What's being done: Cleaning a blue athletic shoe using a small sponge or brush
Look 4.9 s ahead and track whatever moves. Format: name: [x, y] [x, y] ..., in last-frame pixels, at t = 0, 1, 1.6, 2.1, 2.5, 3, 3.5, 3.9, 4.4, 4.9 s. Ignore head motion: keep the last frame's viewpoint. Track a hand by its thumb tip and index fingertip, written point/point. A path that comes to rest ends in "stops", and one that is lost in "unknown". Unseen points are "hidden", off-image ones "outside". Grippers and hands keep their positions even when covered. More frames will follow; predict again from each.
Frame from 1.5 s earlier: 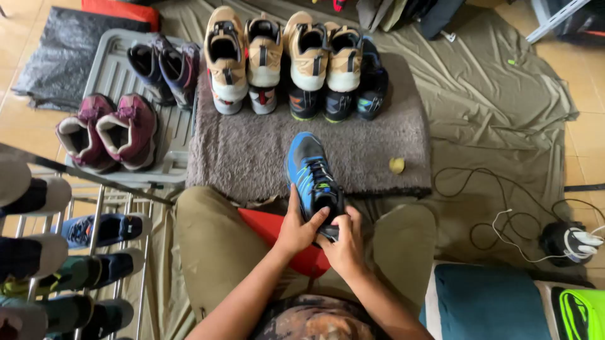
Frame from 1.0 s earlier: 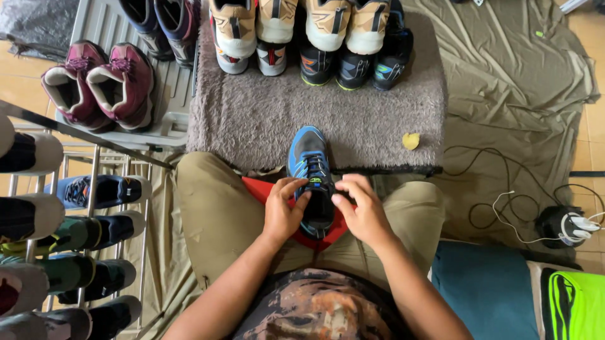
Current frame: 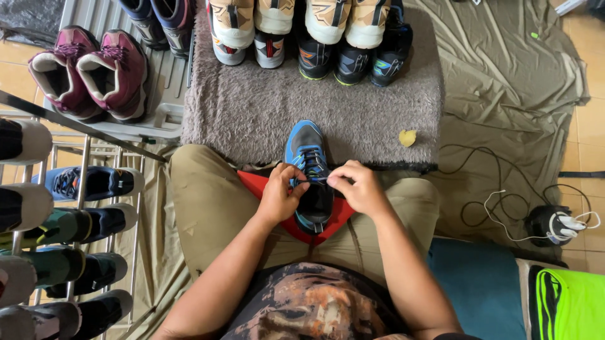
black shoelace: [314, 168] [311, 165] [312, 165] [290, 169] [312, 164] [319, 162] [312, 164] [266, 145] [301, 164] [334, 167]
left hand: [308, 185]/[302, 180] [309, 185]/[304, 180] [316, 182]/[304, 178] [226, 138]/[228, 137] [242, 144]/[236, 133] [323, 179]/[317, 174] [298, 146]/[298, 141] [141, 61]/[137, 63] [297, 190]/[283, 167] [296, 200]/[284, 164]
right hand: [329, 180]/[329, 177] [323, 181]/[323, 160] [325, 178]/[327, 161] [330, 171]/[328, 163] [343, 169]/[345, 160] [327, 178]/[331, 158] [328, 178]/[332, 161] [333, 176]/[333, 163] [308, 185]/[300, 172] [433, 108]/[440, 90]

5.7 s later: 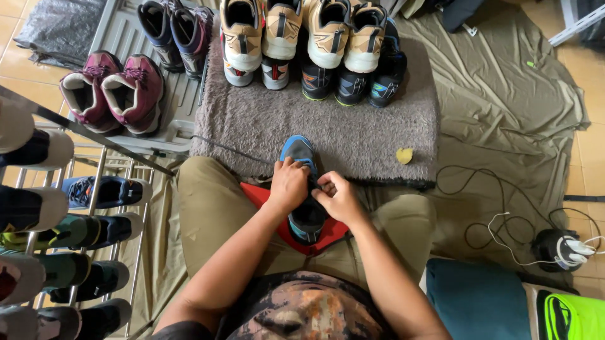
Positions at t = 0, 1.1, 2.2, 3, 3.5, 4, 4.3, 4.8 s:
black shoelace: [269, 162] [260, 160] [282, 160] [299, 166] [284, 153] [273, 153] [295, 142] [296, 162]
left hand: [305, 179]/[307, 178] [311, 171]/[311, 172] [269, 143]/[265, 141] [309, 165]/[307, 165] [272, 134]/[268, 127] [315, 166]/[317, 166] [285, 138]/[279, 121] [299, 167]/[294, 173]

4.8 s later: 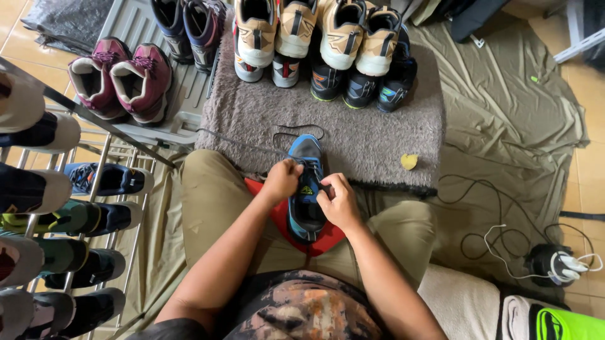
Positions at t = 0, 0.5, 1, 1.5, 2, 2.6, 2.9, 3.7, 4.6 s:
blue athletic shoe: [306, 186] [304, 186] [303, 187] [304, 187] [304, 187] [304, 188] [304, 188] [303, 186] [321, 184]
black shoelace: [301, 161] [297, 164] [296, 164] [297, 163] [298, 161] [295, 161] [280, 159] [296, 160] [308, 158]
left hand: [303, 166]/[298, 171] [300, 172]/[297, 175] [299, 175]/[294, 178] [300, 177]/[294, 181] [301, 178]/[297, 179] [302, 178]/[293, 183] [243, 135]/[245, 146] [292, 192]/[285, 183] [300, 187]/[310, 174]
right hand: [321, 191]/[324, 184] [321, 190]/[320, 184] [320, 189]/[319, 184] [324, 189]/[323, 183] [324, 191]/[323, 184] [324, 191]/[323, 185] [326, 191]/[325, 185] [322, 178]/[326, 172] [340, 181]/[349, 172]

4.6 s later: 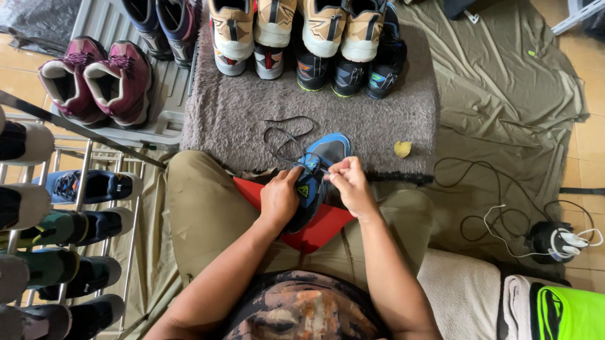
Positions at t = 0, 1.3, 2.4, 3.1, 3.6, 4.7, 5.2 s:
blue athletic shoe: [312, 179] [300, 155] [298, 157] [313, 165] [316, 168] [314, 165] [319, 167]
black shoelace: [298, 153] [313, 165] [325, 176] [325, 153] hidden [366, 149] [362, 154]
left hand: [290, 184]/[300, 170] [274, 173]/[283, 152] [276, 172]/[284, 153] [290, 178]/[305, 162] [295, 183]/[311, 170] [289, 181]/[306, 165] [295, 182]/[311, 168]
right hand: [332, 176]/[341, 165] [327, 174]/[331, 165] [344, 182]/[348, 173] [331, 163]/[336, 142] [322, 169]/[314, 162] [427, 135]/[430, 130] [325, 165]/[317, 161]

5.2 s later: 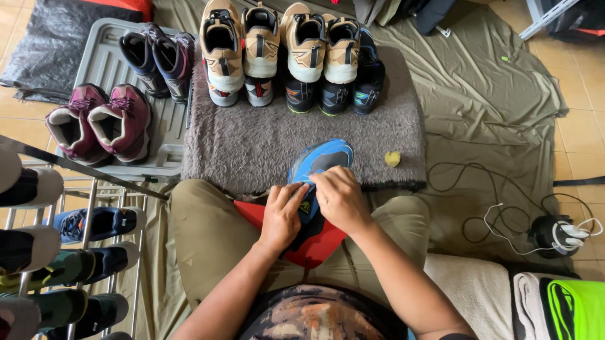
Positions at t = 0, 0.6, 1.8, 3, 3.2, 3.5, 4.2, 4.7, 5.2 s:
blue athletic shoe: [314, 184] [304, 182] [290, 185] [308, 206] stops
black shoelace: [352, 169] [349, 174] [316, 190] [330, 182] [317, 182] [340, 176] [353, 175] [334, 180] [350, 250]
left hand: [292, 200]/[307, 186] [283, 197]/[293, 181] [287, 195]/[286, 184] [306, 205]/[305, 200] [305, 204]/[305, 201] [304, 205]/[305, 202] [307, 203]/[306, 202] stops
right hand: [319, 182]/[311, 179] [362, 199]/[355, 198] [325, 202]/[318, 195] [338, 178]/[346, 165] [320, 187]/[312, 183] [362, 163]/[370, 152] [388, 149]/[390, 139] [350, 161]/[345, 159] [323, 183]/[313, 178]

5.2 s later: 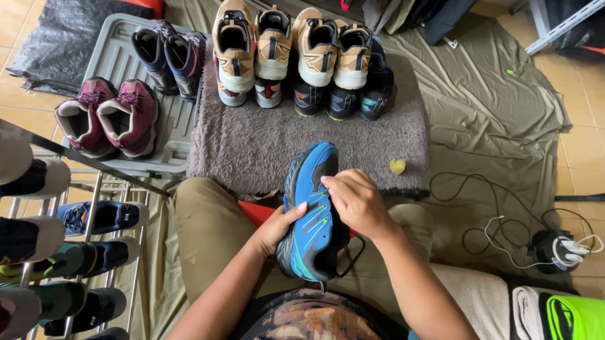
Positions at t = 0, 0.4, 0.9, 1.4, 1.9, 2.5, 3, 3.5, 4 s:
blue athletic shoe: [311, 212] [311, 213] [307, 210] [306, 213] [312, 217] [288, 213] [317, 190] [300, 187] [315, 209]
black shoelace: [355, 253] [378, 163] [350, 262] [347, 181] [400, 174] [419, 196] [395, 191] [335, 179] [335, 179]
left hand: [315, 204]/[312, 207] [317, 206]/[310, 208] [313, 202]/[308, 204] [303, 209]/[311, 206] [306, 219]/[316, 215] [273, 214]/[281, 200] [309, 210]/[316, 167] [286, 196]/[288, 173] [313, 199]/[316, 195]
right hand: [331, 186]/[321, 180] [454, 117]/[461, 121] [330, 190]/[322, 176] [367, 175]/[355, 158] [436, 126]/[443, 122] [444, 179]/[439, 166] [352, 185]/[350, 171] [350, 190]/[350, 185] [341, 178]/[336, 170]

